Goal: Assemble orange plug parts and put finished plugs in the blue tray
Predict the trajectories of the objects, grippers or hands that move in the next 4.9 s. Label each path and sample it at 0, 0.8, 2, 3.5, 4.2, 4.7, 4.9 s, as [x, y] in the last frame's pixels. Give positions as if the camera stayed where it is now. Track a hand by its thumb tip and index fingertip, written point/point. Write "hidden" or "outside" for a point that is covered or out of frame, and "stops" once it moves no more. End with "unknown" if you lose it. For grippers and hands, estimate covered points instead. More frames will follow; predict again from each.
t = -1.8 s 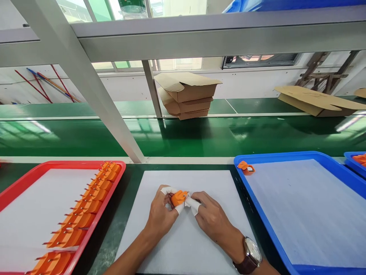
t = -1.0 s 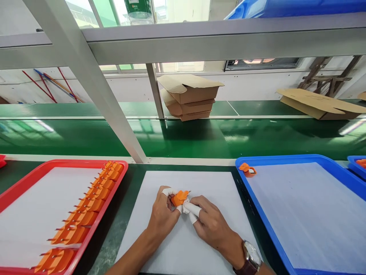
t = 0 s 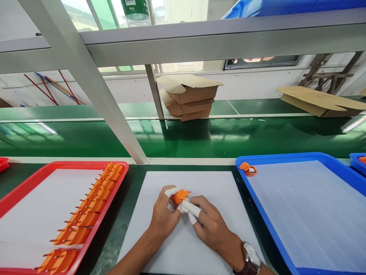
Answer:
white wiping cloth: [185, 207] [188, 207] [188, 206] [187, 208] [187, 206] [191, 200] [192, 203]
right hand: [197, 213]/[185, 211] [196, 211]/[185, 206] [198, 211]/[187, 210] [195, 212]/[184, 209] [196, 212]/[184, 209] [201, 207]/[189, 204] [200, 209]/[189, 203]

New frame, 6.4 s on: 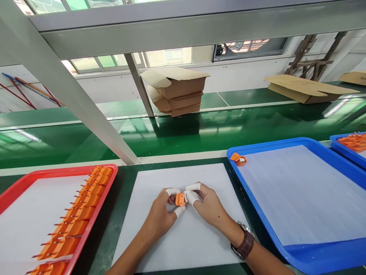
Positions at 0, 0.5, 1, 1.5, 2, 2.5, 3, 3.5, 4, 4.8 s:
white wiping cloth: [189, 197] [190, 201] [190, 208] [191, 209] [190, 204] [190, 206] [190, 213] [191, 216] [199, 219] [196, 218]
right hand: [189, 197]/[184, 191] [190, 198]/[184, 190] [187, 204]/[182, 193] [188, 206]/[180, 194] [188, 198]/[182, 189] [190, 200]/[182, 196] [190, 203]/[185, 202] [192, 206]/[187, 205] [193, 205]/[186, 202] [190, 203]/[187, 195]

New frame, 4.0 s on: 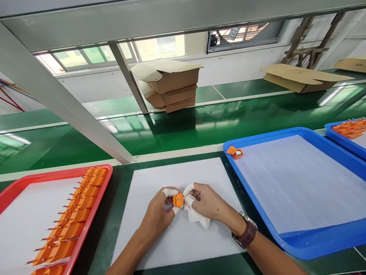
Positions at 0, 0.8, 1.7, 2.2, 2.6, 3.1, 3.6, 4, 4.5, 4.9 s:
orange two-pin plug: [178, 200] [179, 202] [178, 200] [178, 200] [178, 200] [178, 200] [177, 199] [177, 196] [174, 193] [176, 194]
white wiping cloth: [196, 214] [193, 213] [193, 213] [195, 218] [194, 213] [195, 217] [192, 217] [191, 201] [187, 194] [187, 188]
left hand: [177, 203]/[178, 196] [175, 203]/[179, 196] [175, 203]/[178, 196] [176, 203]/[177, 196] [176, 203]/[177, 197] [177, 202]/[177, 197] [177, 203]/[176, 196] [175, 201]/[177, 192] [167, 207]/[175, 182] [168, 207]/[175, 181]
right hand: [190, 201]/[183, 198] [187, 199]/[183, 191] [186, 197]/[182, 186] [188, 205]/[183, 199] [188, 198]/[187, 192] [189, 203]/[186, 200] [187, 199]/[185, 197] [193, 190]/[187, 189] [194, 194]/[180, 194] [198, 192]/[181, 188]

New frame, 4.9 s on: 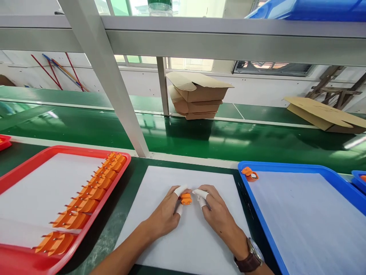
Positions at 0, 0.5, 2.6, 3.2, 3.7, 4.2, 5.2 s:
orange two-pin plug: [186, 199] [184, 194] [102, 158] [104, 158] stops
white wiping cloth: [199, 196] [197, 197] hidden hidden [196, 194] [203, 195] [223, 197]
orange plug housing with wired pin cap: [249, 173] [249, 173] [249, 173] [249, 173] [249, 173] [249, 173] [225, 176]
left hand: [176, 210]/[189, 186] [182, 205]/[185, 183] [105, 168]/[105, 157] [103, 168]/[104, 158] [90, 160]/[89, 148] [161, 222]/[177, 211] [189, 223]/[196, 196]

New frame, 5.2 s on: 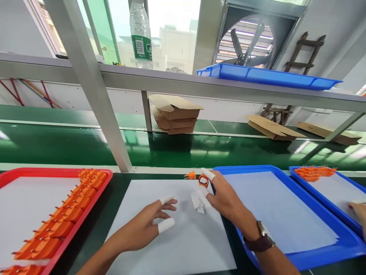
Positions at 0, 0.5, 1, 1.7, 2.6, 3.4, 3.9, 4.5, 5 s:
orange plug housing with wired pin cap: [200, 179] [166, 196] [166, 200] [166, 202] [168, 199] [167, 202] [167, 208] stops
left hand: [170, 222]/[176, 199] [167, 195]/[172, 194] [171, 202]/[173, 197] [173, 206]/[174, 201] [169, 205]/[167, 192] [167, 209]/[168, 198] [169, 216]/[171, 205] [170, 216]/[173, 204] [173, 214]/[174, 205]
right hand: [207, 186]/[201, 170] [173, 205]/[169, 189] [173, 210]/[166, 194] [173, 211]/[167, 195] [173, 211]/[179, 186] [175, 203]/[175, 196] [177, 210]/[171, 206] [176, 211]/[169, 207] [176, 212]/[172, 212]

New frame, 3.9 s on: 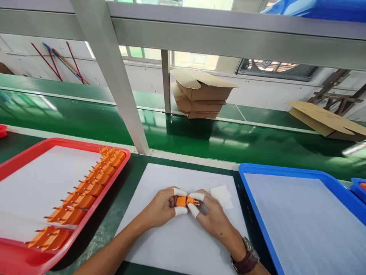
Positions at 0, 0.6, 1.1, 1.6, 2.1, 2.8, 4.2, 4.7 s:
white wiping cloth: [222, 197] [222, 197] [222, 197] [222, 197] [222, 197] [222, 197] [197, 204] [193, 204]
orange plug housing with wired pin cap: [184, 201] [184, 203] [184, 203] [182, 197] [185, 199] [185, 201] [187, 199] [182, 190]
left hand: [186, 211]/[188, 198] [186, 211]/[191, 198] [190, 210]/[191, 199] [186, 205]/[187, 193] [186, 208]/[189, 194] [188, 208]/[190, 197] [189, 206]/[187, 192] [185, 197]/[181, 187]
right hand: [194, 206]/[189, 200] [193, 207]/[187, 201] [194, 207]/[189, 207] [199, 200]/[195, 190] [197, 207]/[189, 196] [195, 207]/[188, 203] [201, 202]/[192, 193] [196, 205]/[187, 199]

